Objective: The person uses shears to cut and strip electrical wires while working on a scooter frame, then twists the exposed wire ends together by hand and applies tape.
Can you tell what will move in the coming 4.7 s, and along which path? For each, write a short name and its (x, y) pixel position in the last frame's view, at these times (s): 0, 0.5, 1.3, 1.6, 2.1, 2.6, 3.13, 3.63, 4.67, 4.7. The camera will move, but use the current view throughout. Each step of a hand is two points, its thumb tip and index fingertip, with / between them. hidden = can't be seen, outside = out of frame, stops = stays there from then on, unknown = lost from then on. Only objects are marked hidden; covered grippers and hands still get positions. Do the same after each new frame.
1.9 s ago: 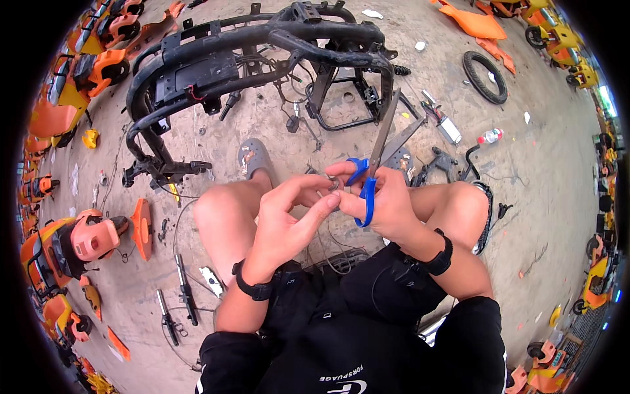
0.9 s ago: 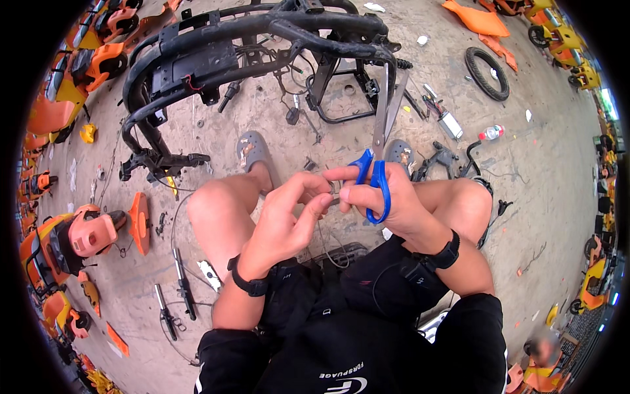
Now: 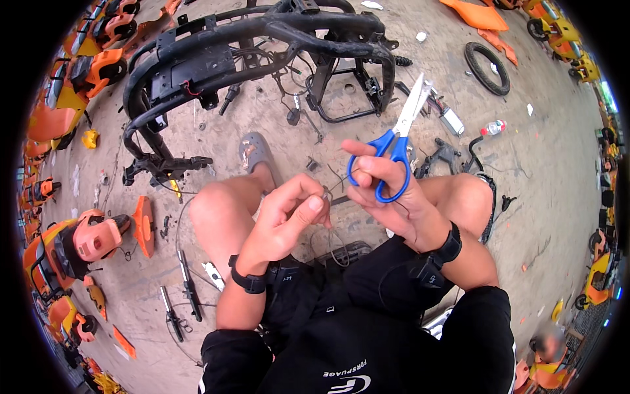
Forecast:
blue-handled scissors: (398, 138) (414, 127) (341, 163) (372, 131) (329, 158) (345, 156) (357, 155) (360, 160) (398, 140) (398, 141)
thin dark electrical wire: (327, 197) (330, 189) hidden hidden hidden hidden hidden (311, 181) (328, 184) (330, 186)
left hand: (320, 202)/(324, 205) (327, 192)/(322, 199) (282, 172)/(283, 186) (295, 177)/(293, 188) (282, 172)/(278, 189) (301, 180)/(302, 191) (293, 162)/(305, 177) (285, 156)/(304, 171) (314, 186)/(321, 181) (316, 188)/(322, 183)
right hand: (365, 167)/(339, 151) (389, 145)/(366, 131) (327, 195)/(329, 216) (345, 147)/(332, 169) (314, 190)/(324, 208) (326, 188)/(334, 206) (326, 185)/(331, 203) (329, 191)/(342, 209) (356, 162)/(347, 164) (356, 161)/(347, 162)

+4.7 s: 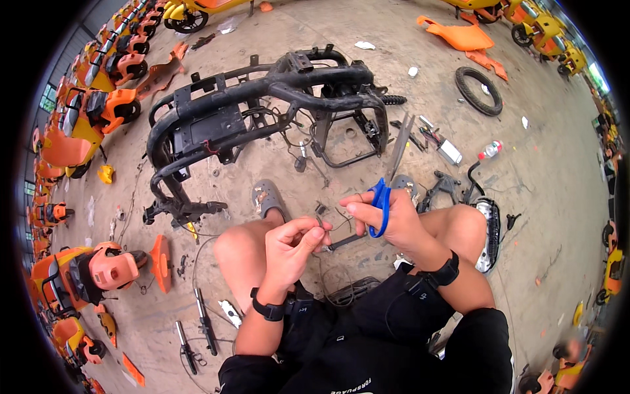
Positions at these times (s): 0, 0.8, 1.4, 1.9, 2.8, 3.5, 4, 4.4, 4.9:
blue-handled scissors: (386, 184) (352, 195) (355, 184) (353, 192) (382, 211) (357, 225) (366, 220) (357, 220) (353, 220)
thin dark electrical wire: (331, 228) hidden hidden hidden (319, 226) (297, 230) (291, 227) stops
left hand: (319, 230)/(324, 225) (325, 231)/(322, 233) (318, 225)/(319, 224) (328, 231)/(329, 229) (317, 230)/(318, 230) (295, 235)/(292, 232) (287, 233)/(286, 228) stops
right hand: (351, 205)/(344, 206) (334, 226)/(334, 223) (331, 219)/(331, 221) (338, 224)/(336, 222) (366, 231)/(368, 205) (371, 218)/(363, 195) (383, 217)/(390, 208) (377, 219)/(383, 212) (374, 224)/(382, 217)

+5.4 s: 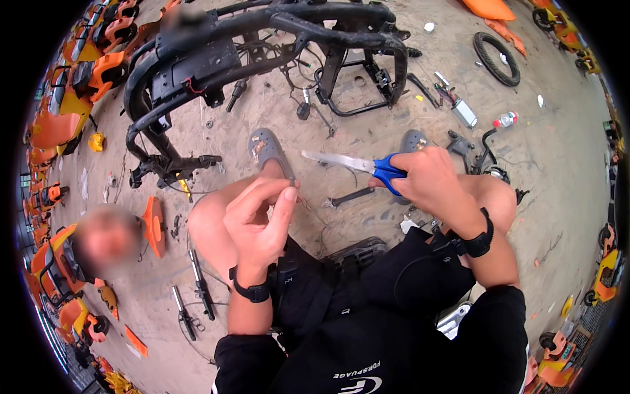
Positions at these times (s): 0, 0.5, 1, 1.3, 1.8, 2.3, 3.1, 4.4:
blue-handled scissors: (372, 166) (329, 176) (318, 166) (343, 152) (361, 149) (377, 123) (390, 124) (392, 121)
thin dark electrical wire: (297, 192) hidden hidden hidden (355, 214) (360, 187) (356, 180) (353, 170)
left hand: (292, 192)/(292, 186) (329, 193)/(323, 169) (332, 186)/(326, 162) (317, 174)/(319, 156) (374, 217)/(375, 230) (357, 190)/(356, 184) (350, 182)/(351, 178) (344, 171)/(343, 184)
right hand: (385, 182)/(398, 172) (335, 194)/(346, 196) (337, 197)/(340, 189) (351, 174)/(345, 173) (354, 204)/(350, 187) (365, 173)/(365, 160) (364, 177)/(364, 160) (362, 167)/(360, 155)

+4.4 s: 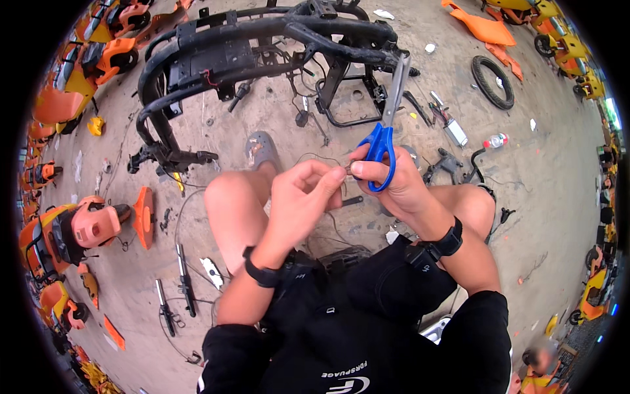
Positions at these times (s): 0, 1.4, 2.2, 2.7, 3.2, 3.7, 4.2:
blue-handled scissors: (385, 128) (325, 148) (329, 142) (335, 139) (346, 137) (376, 143) (368, 137)
thin dark electrical wire: (346, 169) hidden hidden hidden hidden (339, 185) (338, 183)
left hand: (339, 169)/(336, 181) (316, 175)/(313, 164) (316, 175)/(311, 170) (310, 175)/(307, 171) (316, 175)/(314, 170) (331, 181)/(332, 175) (331, 184)/(333, 172)
right hand: (355, 167)/(353, 157) (330, 173)/(333, 168) (330, 172)/(332, 164) (324, 172)/(324, 162) (334, 177)/(333, 164) (342, 181)/(342, 162) (342, 176)/(341, 166)

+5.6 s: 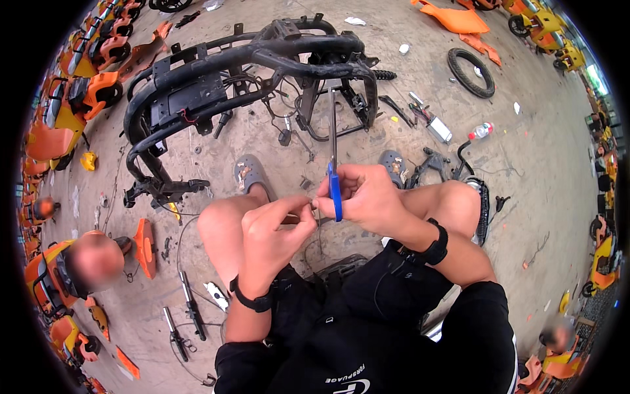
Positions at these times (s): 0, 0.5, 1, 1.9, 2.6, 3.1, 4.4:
blue-handled scissors: (333, 167) (328, 176) (346, 153) (324, 158) (343, 154) (345, 156) (339, 152)
thin dark electrical wire: (314, 207) (311, 202) (312, 197) hidden (316, 199) (313, 199) (319, 195)
left hand: (308, 207)/(307, 201) (304, 205)/(302, 198) (305, 198)/(304, 192) (294, 194)/(294, 204) (312, 207)/(307, 202) (306, 196)/(312, 198) (313, 203)/(309, 196)
right hand: (320, 203)/(322, 194) (317, 204)/(321, 192) (319, 192)/(322, 181) (312, 198)/(309, 182) (324, 198)/(323, 184) (317, 199)/(317, 179) (327, 193)/(325, 184)

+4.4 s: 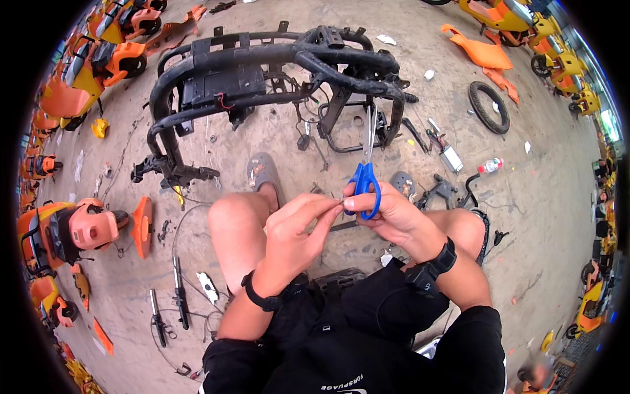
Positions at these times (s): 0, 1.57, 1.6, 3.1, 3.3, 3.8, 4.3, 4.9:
blue-handled scissors: (367, 165) (371, 163) (372, 163) (370, 167) (367, 166) (363, 162) (362, 198) (342, 204)
thin dark electrical wire: (342, 203) (339, 201) (339, 201) (338, 199) (339, 204) (336, 207) (310, 201) (303, 200)
left hand: (336, 210)/(333, 203) (327, 206)/(326, 199) (327, 206)/(327, 199) (335, 205)/(329, 202) (332, 205)/(331, 202) (330, 202)/(325, 203) (305, 192)/(306, 201) (300, 194)/(307, 199)
right hand: (350, 202)/(348, 193) (352, 197)/(353, 187) (352, 196)/(353, 186) (343, 191)/(345, 182) (342, 190)/(343, 182) (350, 180)/(341, 184) (359, 201)/(368, 210) (331, 151)/(320, 154)

